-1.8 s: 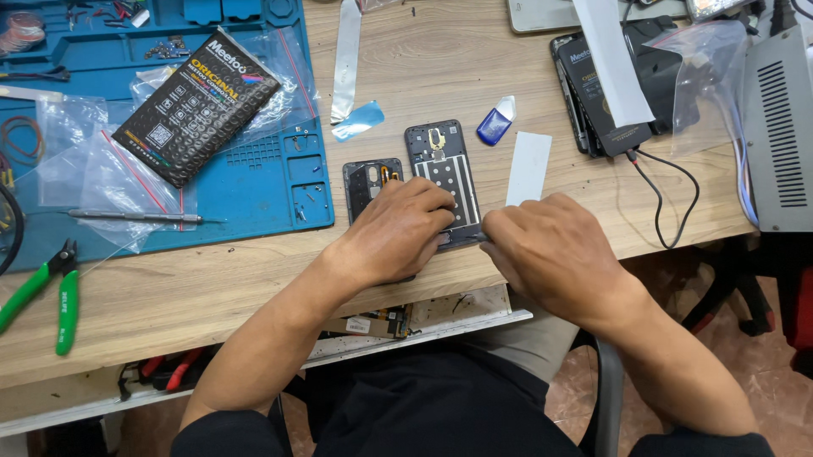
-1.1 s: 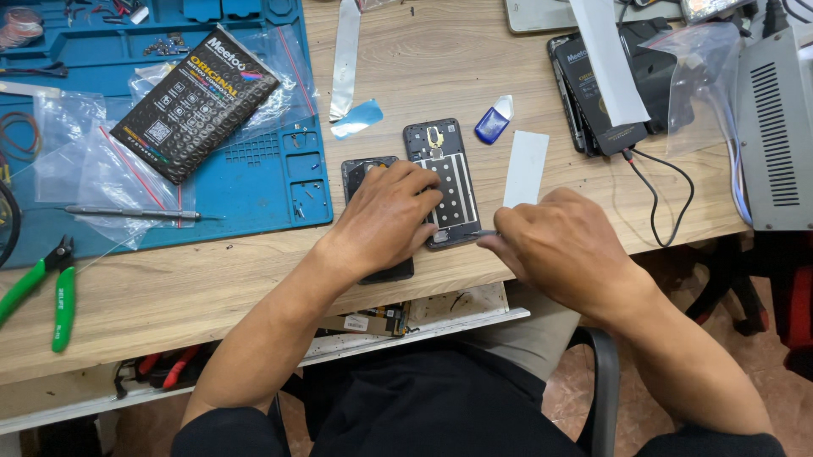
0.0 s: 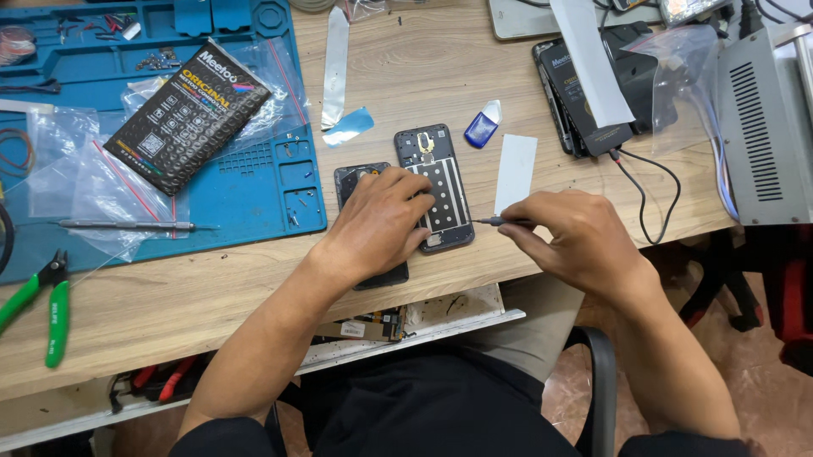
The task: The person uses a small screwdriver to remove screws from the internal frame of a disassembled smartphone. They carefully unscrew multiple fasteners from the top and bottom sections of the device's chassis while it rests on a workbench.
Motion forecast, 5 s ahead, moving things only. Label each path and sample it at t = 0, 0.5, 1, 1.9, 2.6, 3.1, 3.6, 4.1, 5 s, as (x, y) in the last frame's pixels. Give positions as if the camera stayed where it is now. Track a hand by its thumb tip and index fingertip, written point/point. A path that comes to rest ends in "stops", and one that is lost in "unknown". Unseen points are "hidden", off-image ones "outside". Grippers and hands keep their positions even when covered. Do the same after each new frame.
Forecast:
small dark precision screwdriver: (511, 222) (497, 236) (490, 232) (499, 232) (504, 232) (502, 233) (505, 234) (508, 235) (499, 230)
left hand: (423, 233)/(430, 205) (422, 231)/(427, 206) (423, 231)/(428, 205) (422, 231)/(430, 204) (445, 244)/(454, 227) (447, 244)/(452, 228) (449, 245)/(455, 224) (451, 226)/(444, 229) (423, 198)/(408, 203)
right hand: (508, 225)/(504, 219) (504, 242)/(503, 243) (494, 240)/(478, 222) (495, 235)/(485, 218) (497, 235)/(489, 213) (495, 237)/(487, 218) (505, 239)/(500, 229) (511, 236)/(514, 233) (492, 235)/(498, 217)

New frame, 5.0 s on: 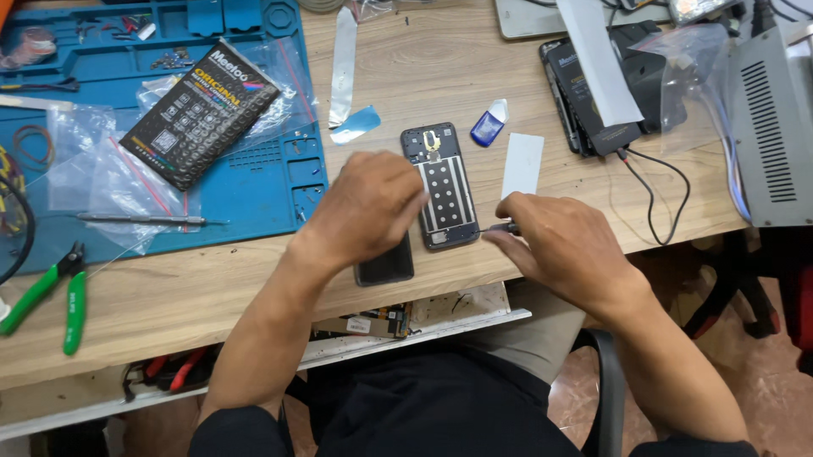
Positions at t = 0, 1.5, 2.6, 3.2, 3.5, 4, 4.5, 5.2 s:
small dark precision screwdriver: (503, 228) (506, 228) (508, 232) (515, 232) (515, 233) (513, 234) (484, 241) (446, 250)
left hand: (428, 197)/(413, 202) (427, 232)/(440, 220) (427, 227)/(435, 222) (440, 232)/(447, 217) (447, 242)/(454, 223) (453, 242)/(455, 223) (397, 221)/(387, 228) (386, 233)/(395, 222)
right hand: (497, 234)/(503, 216) (493, 233)/(495, 203) (509, 242)/(494, 214) (516, 238)/(510, 225) (518, 238)/(518, 231) (509, 236)/(508, 232) (486, 245)/(485, 241) (456, 250)/(456, 255)

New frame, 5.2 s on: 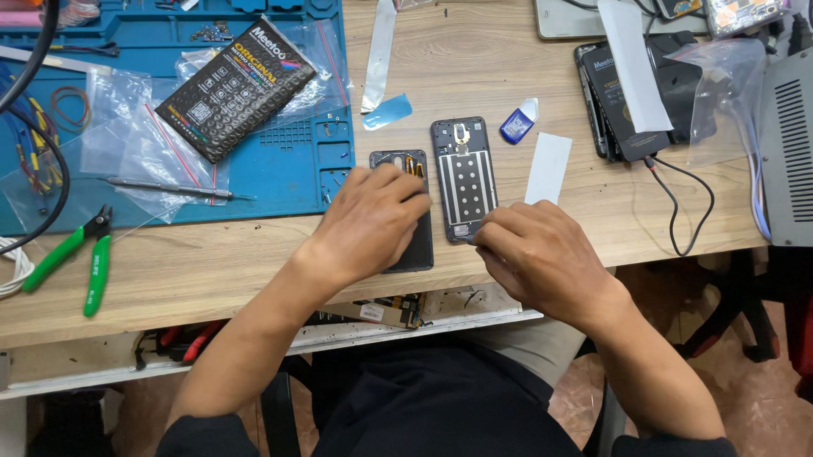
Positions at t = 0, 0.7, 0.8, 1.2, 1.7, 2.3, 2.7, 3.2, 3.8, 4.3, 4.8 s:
small dark precision screwdriver: (474, 241) (470, 239) (469, 238) (467, 237) (470, 237) (477, 237) (482, 230) (491, 237) (495, 240) (483, 239) (481, 239)
left hand: (412, 221)/(422, 211) (429, 209)/(452, 208) (430, 211)/(453, 208) (428, 213)/(452, 208) (429, 213)/(452, 208) (432, 214)/(454, 207) (435, 213)/(453, 206) (440, 225)/(457, 211) (450, 244)/(454, 237) (443, 237)/(452, 227) (443, 241)/(451, 227)
right hand: (484, 242)/(484, 246) (472, 239)/(477, 240) (473, 242)/(471, 242) (472, 244)/(473, 234) (477, 248)/(472, 234) (484, 244)/(477, 228) (473, 244)/(476, 220) (495, 243)/(491, 235) (501, 241)/(502, 242) (493, 242)/(491, 241) (491, 242)/(491, 240)

